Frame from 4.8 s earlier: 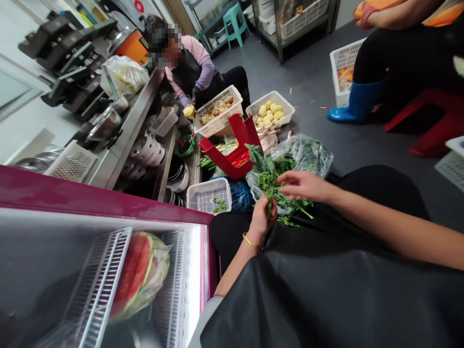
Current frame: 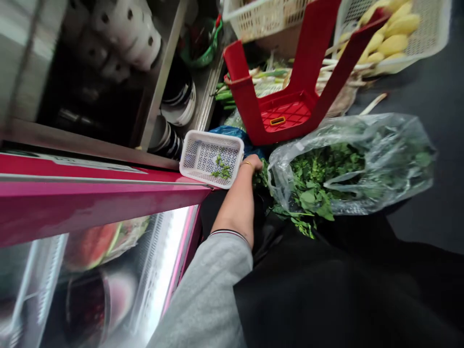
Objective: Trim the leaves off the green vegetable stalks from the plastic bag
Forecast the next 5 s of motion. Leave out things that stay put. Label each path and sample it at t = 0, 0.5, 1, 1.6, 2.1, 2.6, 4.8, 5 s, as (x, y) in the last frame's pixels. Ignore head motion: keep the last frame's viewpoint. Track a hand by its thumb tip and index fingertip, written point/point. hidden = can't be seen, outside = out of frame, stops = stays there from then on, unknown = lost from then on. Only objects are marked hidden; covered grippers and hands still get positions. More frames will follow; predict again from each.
leafy green stalk: hidden hidden hidden (351, 245) (365, 251) (357, 280) outside hidden
pile of loose green leaves: (290, 198) (322, 249) (315, 246) (352, 311) (352, 311) (352, 311) (332, 249) (318, 214)
left hand: (261, 170)/(262, 166) (312, 226)/(314, 217) (357, 231)/(331, 225) (354, 266)/(337, 253) (360, 286)/(351, 259) (367, 322)/(351, 276) (370, 246)/(354, 244) (329, 200)/(320, 192)

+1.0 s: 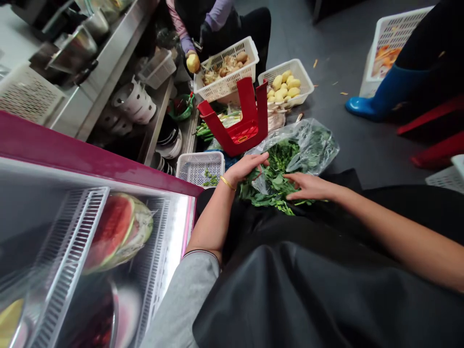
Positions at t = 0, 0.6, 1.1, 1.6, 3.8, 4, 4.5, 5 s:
leafy green stalk: hidden (270, 158) (276, 158) (272, 167) (381, 153) hidden hidden hidden
pile of loose green leaves: (274, 188) (288, 195) (288, 195) (288, 195) (286, 186) (282, 181) (281, 172) (286, 169)
left hand: (271, 152)/(269, 163) (272, 164)/(274, 173) (282, 176)/(278, 170) (279, 178)/(277, 173) (294, 169)/(295, 179) (281, 167)/(277, 167) (274, 181)/(279, 179) (288, 186)/(289, 184)
right hand: (288, 200)/(280, 181) (278, 161)/(279, 166) (280, 160)/(284, 174) unknown

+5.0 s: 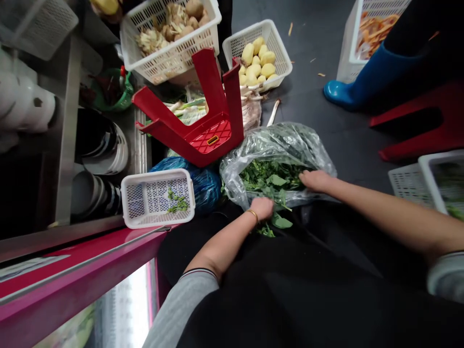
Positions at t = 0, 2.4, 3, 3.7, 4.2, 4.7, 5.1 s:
pile of loose green leaves: (272, 189) (270, 206) stops
clear plastic bag: (277, 164) (306, 212) stops
bunch of leafy green stalks: hidden (242, 201) (252, 183) (254, 183) (254, 184) (231, 189) (237, 208)
left hand: (276, 209)/(276, 205) (233, 186)/(241, 189) (251, 170)/(259, 168) (222, 168)/(230, 169) (246, 182)/(247, 182) (253, 204)/(248, 189) (232, 198)/(254, 189)
right hand: (306, 184)/(302, 182) (339, 261)/(338, 215) (298, 218)/(286, 184) (342, 214)/(322, 196) (301, 189)/(291, 173) (260, 203)/(255, 183) (266, 231)/(245, 215)

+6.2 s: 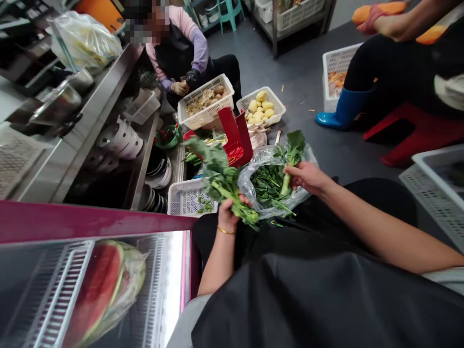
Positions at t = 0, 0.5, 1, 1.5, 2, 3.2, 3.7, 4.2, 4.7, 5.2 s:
bunch of leafy green stalks: (226, 186) (239, 201) (247, 204) (223, 207) (241, 199) (267, 206) (270, 193) (258, 190) (242, 198) (235, 195)
leafy green stalk: (291, 164) (256, 183) (264, 187) (239, 174) hidden hidden hidden hidden hidden hidden
left hand: (230, 195)/(238, 193) (244, 206)/(253, 202) (241, 204)/(252, 202) (225, 209)/(235, 203) unknown
right hand: (282, 173)/(286, 176) (248, 182)/(262, 191) (267, 195)/(261, 196) (279, 222)/(279, 222) (263, 195)/(272, 203) (288, 199)/(285, 201) (295, 206)/(293, 205) (309, 207)/(306, 189) (287, 199)/(277, 200) (267, 196)/(264, 194)

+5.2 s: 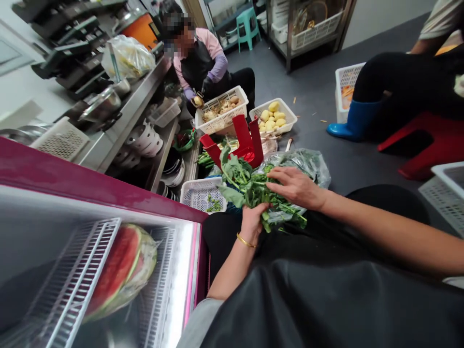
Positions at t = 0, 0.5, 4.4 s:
bunch of leafy green stalks: (248, 188) (250, 190) (273, 181)
left hand: (271, 203)/(264, 198) (265, 200)/(263, 200) (288, 199)/(281, 196)
right hand: (279, 188)/(275, 188) (268, 203)/(273, 206) unknown

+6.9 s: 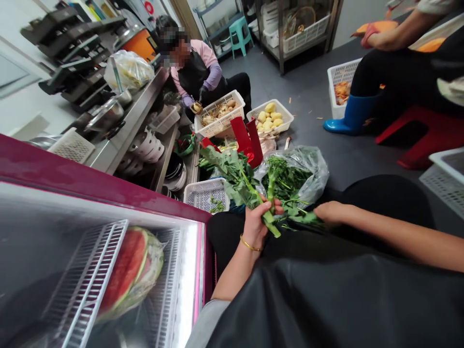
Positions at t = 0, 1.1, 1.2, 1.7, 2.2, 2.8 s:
bunch of leafy green stalks: (246, 186) (253, 195) (253, 196) (245, 190) (243, 198) (253, 184)
leafy green stalk: (272, 182) (265, 183) (264, 185) (266, 179) (245, 189) (280, 175)
left hand: (271, 203)/(267, 200) (268, 202)/(267, 202) (266, 201)/(268, 202) (266, 199)/(265, 200) (251, 194)/(253, 198) (276, 193)/(275, 194)

